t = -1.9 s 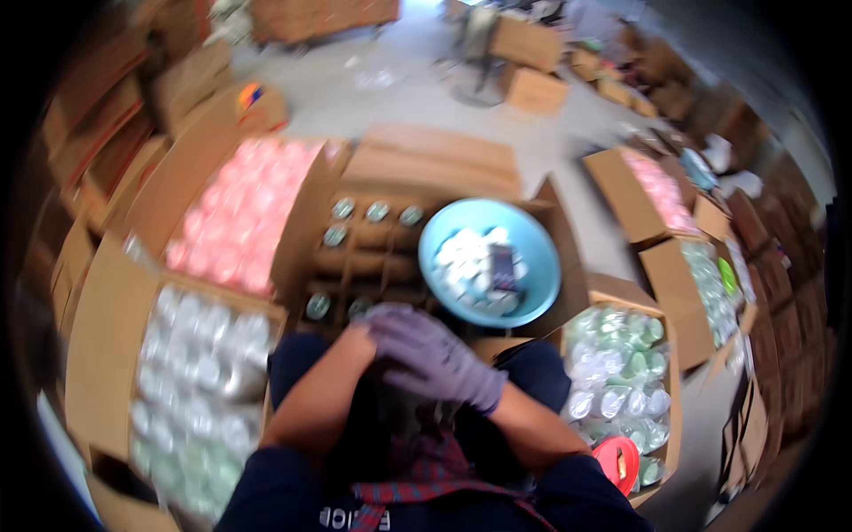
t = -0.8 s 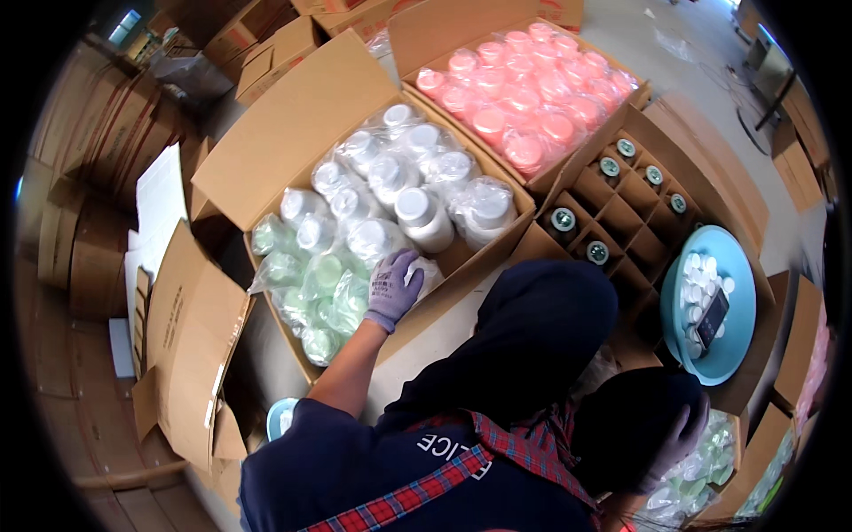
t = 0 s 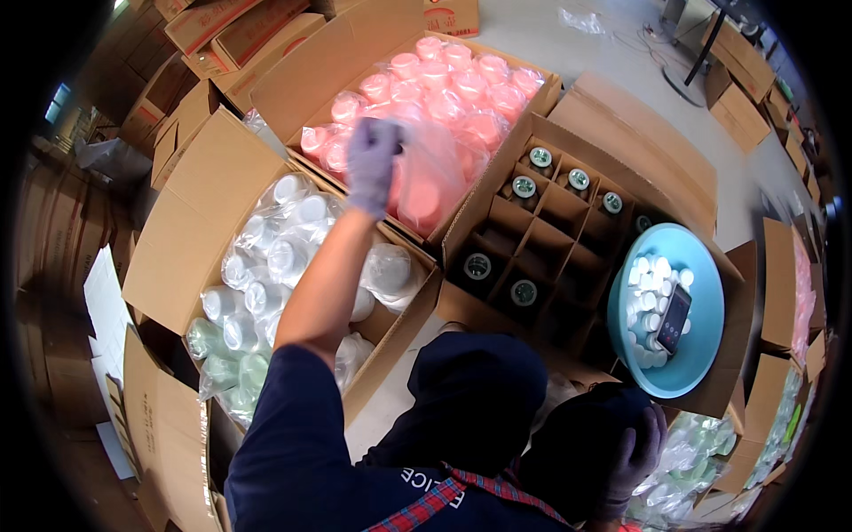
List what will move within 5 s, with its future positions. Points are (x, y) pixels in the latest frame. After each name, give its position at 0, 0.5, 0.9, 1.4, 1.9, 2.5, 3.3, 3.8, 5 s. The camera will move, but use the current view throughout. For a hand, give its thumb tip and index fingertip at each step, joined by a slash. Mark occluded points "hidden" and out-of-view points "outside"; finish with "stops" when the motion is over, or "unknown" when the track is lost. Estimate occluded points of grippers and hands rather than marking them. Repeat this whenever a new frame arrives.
pink thermos shell with handle: (422, 209) (422, 209) (430, 208) (447, 206) (490, 202) (526, 488) (553, 461) (553, 461) (555, 484)
pink thermos base with black center: hidden hidden hidden hidden hidden (581, 471) (660, 362) (620, 303) (589, 397)
pink thermos cap: (419, 201) (419, 201) (408, 217) (385, 254) (335, 335) outside hidden hidden hidden
clear plastic bag: (423, 162) (549, 362) hidden hidden hidden (594, 430) stops
left hand: (407, 135)/(402, 135) (458, 373)/(470, 343) (405, 185)/(416, 166) (408, 197)/(413, 177) (366, 325)/(372, 192) (535, 418)/(561, 376) (606, 337)/(618, 315) (592, 311)/(594, 268) (522, 486)/(542, 454)
right hand: (632, 433)/(652, 411) (628, 387)/(629, 365) (599, 430)/(603, 423) (660, 442)/(672, 431) (663, 446)/(705, 414) (537, 474)/(581, 437) (677, 340)/(672, 299) (609, 308)/(611, 283) (564, 507)/(592, 478)

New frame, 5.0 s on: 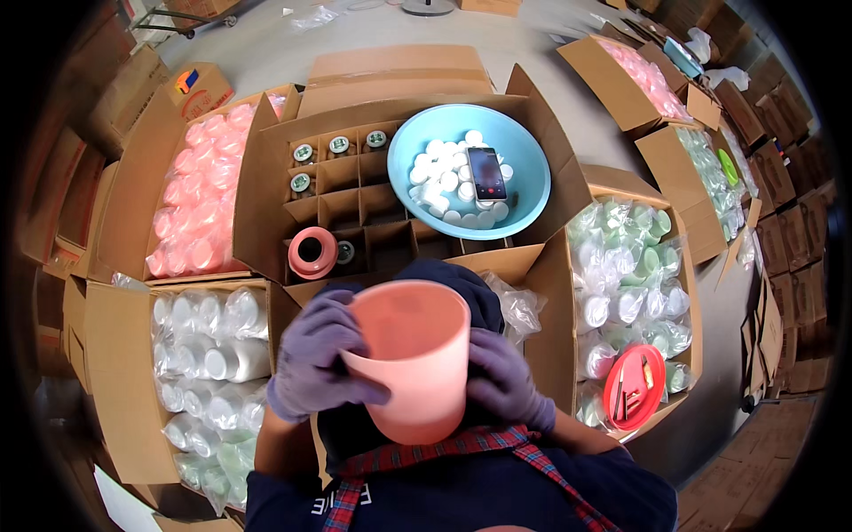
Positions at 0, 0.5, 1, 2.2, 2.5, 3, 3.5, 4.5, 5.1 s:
pink thermos shell with handle: (410, 362) (279, 312) (294, 325) (344, 466) (347, 467) (365, 477) (365, 477) (373, 480) (366, 482)
pink thermos cap: hidden (503, 241) hidden (424, 223) stops
left hand: (366, 377)/(349, 340) (193, 328)/(212, 297) (238, 327)/(255, 314) (317, 445)/(352, 388) (325, 466)/(357, 397) (344, 393)/(355, 367) (358, 407)/(359, 376) (375, 453)/(375, 415) (363, 442)/(377, 421)
right hand: (470, 381)/(467, 340) (477, 258)/(521, 201) (415, 206)/(419, 176) (608, 377)/(608, 375) (626, 369)/(630, 358) (385, 401)/(372, 387) (392, 390)/(390, 374) (460, 443)/(455, 436) (447, 443)/(439, 428)

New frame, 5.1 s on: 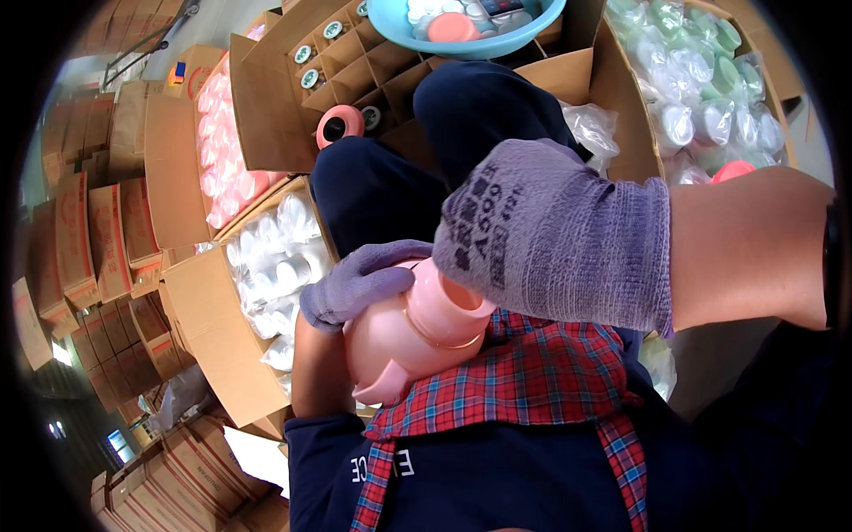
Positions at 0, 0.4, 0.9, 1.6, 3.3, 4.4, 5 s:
pink thermos shell with handle: (410, 330) (397, 351) (393, 336) (348, 272) (360, 243) (338, 257) (352, 319)
silver hooked metal blade: hidden hidden (454, 206) hidden hidden (485, 213) (485, 213)
dark flat metal strip: hidden hidden hidden (469, 202) hidden (435, 224) (450, 228)
left hand: (408, 279)/(433, 254) (412, 280)/(449, 275) (378, 300)/(405, 253) (379, 304)/(317, 235) (364, 270)/(306, 215) (279, 249)/(283, 216) (321, 270)/(340, 247)
right hand: (503, 267)/(493, 245) (484, 276)/(472, 255) (512, 231)/(499, 205) (449, 231)/(430, 203) (435, 200)/(431, 188) (612, 189)/(588, 159) (485, 240)/(461, 234)

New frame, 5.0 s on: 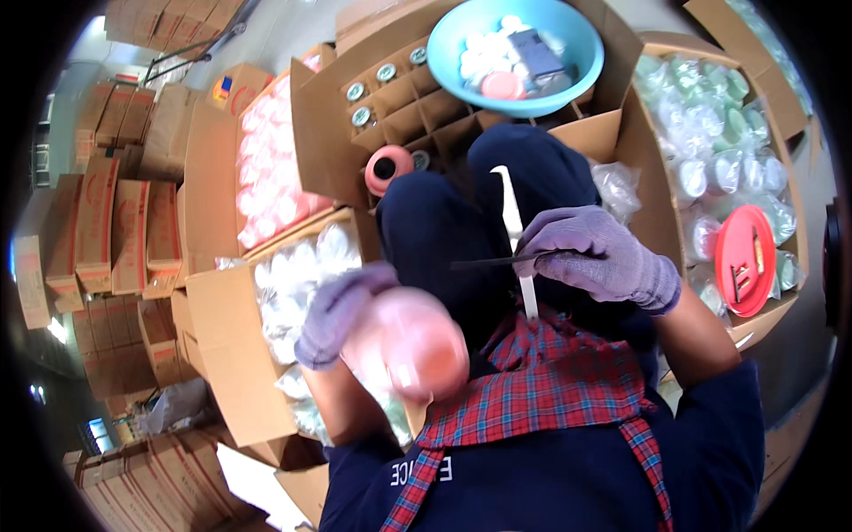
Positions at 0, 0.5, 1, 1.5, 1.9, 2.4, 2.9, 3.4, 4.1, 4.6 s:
pink thermos shell with handle: (399, 343) (453, 342) stops
silver hooked metal blade: (516, 242) (473, 226) (360, 201) (355, 203) (352, 208) (350, 214) (369, 213) (383, 214) (397, 210) (421, 214)
dark flat metal strip: (513, 259) (456, 238) (517, 188) (503, 218) (501, 221) (495, 226) (473, 222) (476, 226) (454, 231) (451, 250)
left hand: (376, 293)/(394, 275) (460, 223)/(472, 204) (335, 207)/(342, 184) (326, 211)/(336, 186) (325, 216)/(335, 192) (329, 222)/(337, 197) (349, 217)/(356, 196) (364, 216)/(370, 198) (407, 221)/(409, 206) (433, 227)/(427, 223)
right hand: (542, 272)/(522, 266) (501, 243)/(487, 260) (545, 213)/(529, 226) (537, 237)/(520, 244) (533, 241)/(517, 247) (523, 249)/(505, 244) (486, 230)/(469, 229) (487, 233)/(470, 230) (467, 236)/(451, 228) (462, 257)/(453, 250)

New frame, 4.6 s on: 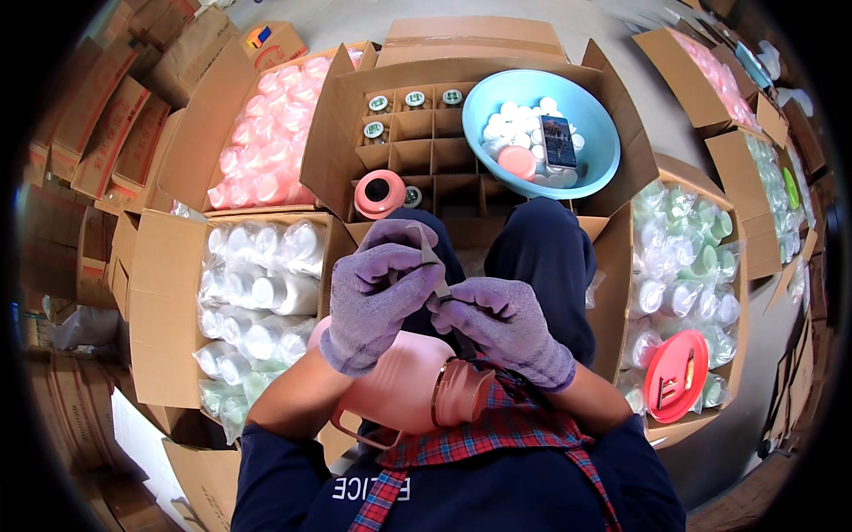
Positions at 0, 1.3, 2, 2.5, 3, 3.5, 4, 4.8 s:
pink thermos shell with handle: (402, 383) (402, 383) (402, 383) (402, 383) (367, 368) (366, 366) (333, 378) (339, 283)
silver hooked metal blade: (431, 263) (445, 259) (427, 244) (424, 256) hidden hidden hidden hidden
dark flat metal strip: (435, 302) (440, 346) (450, 310) (443, 299) hidden hidden hidden hidden
left hand: (431, 277)/(428, 271) (439, 280)/(441, 282) (432, 260)/(437, 260) (439, 278)/(441, 289) (400, 259)/(415, 232) (331, 301)/(315, 268) (288, 343)/(285, 334) (296, 226)/(290, 216)
right hand: (444, 311)/(435, 302) (438, 314)/(421, 314) (446, 313)/(431, 309) (442, 315)/(434, 323) (544, 299)/(545, 293) (639, 322)/(655, 295) (442, 399)/(424, 349) (437, 383)/(412, 356)

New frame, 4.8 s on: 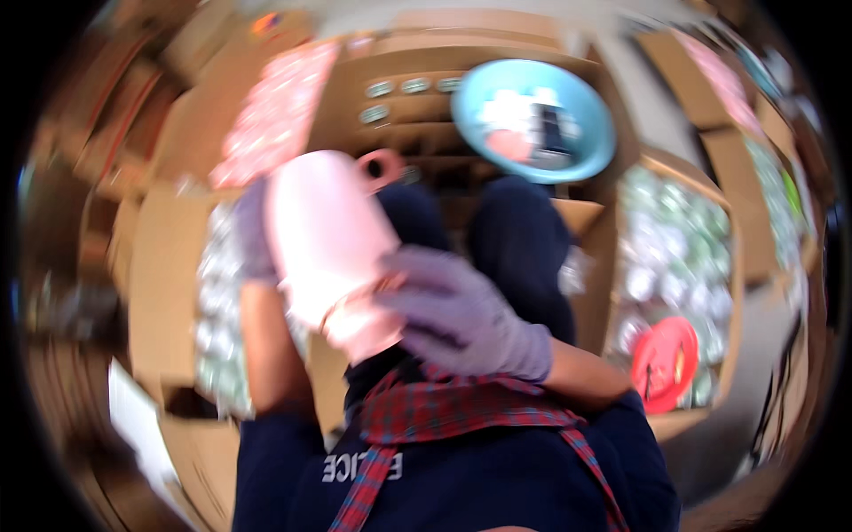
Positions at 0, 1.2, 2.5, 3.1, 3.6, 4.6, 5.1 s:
pink thermos shell with handle: (330, 250) (412, 272) (412, 272) (412, 272) (462, 315) (571, 315) (559, 291)
silver glass thermos liner: (374, 114) (374, 114) (367, 102) (464, 109) (562, 234) (553, 313) (540, 288)
left hand: (294, 195)/(289, 186) (375, 153)/(364, 140) (370, 102)/(355, 85) (419, 120)/(420, 48) (422, 347)/(396, 251) (556, 378)/(571, 223) (532, 344)/(514, 198)
right hand: (412, 335)/(387, 301) (416, 148)/(408, 144) (442, 131)/(435, 129) (511, 127)/(503, 106) (599, 243)/(587, 178) (592, 278)/(566, 252) (616, 287)/(589, 259)

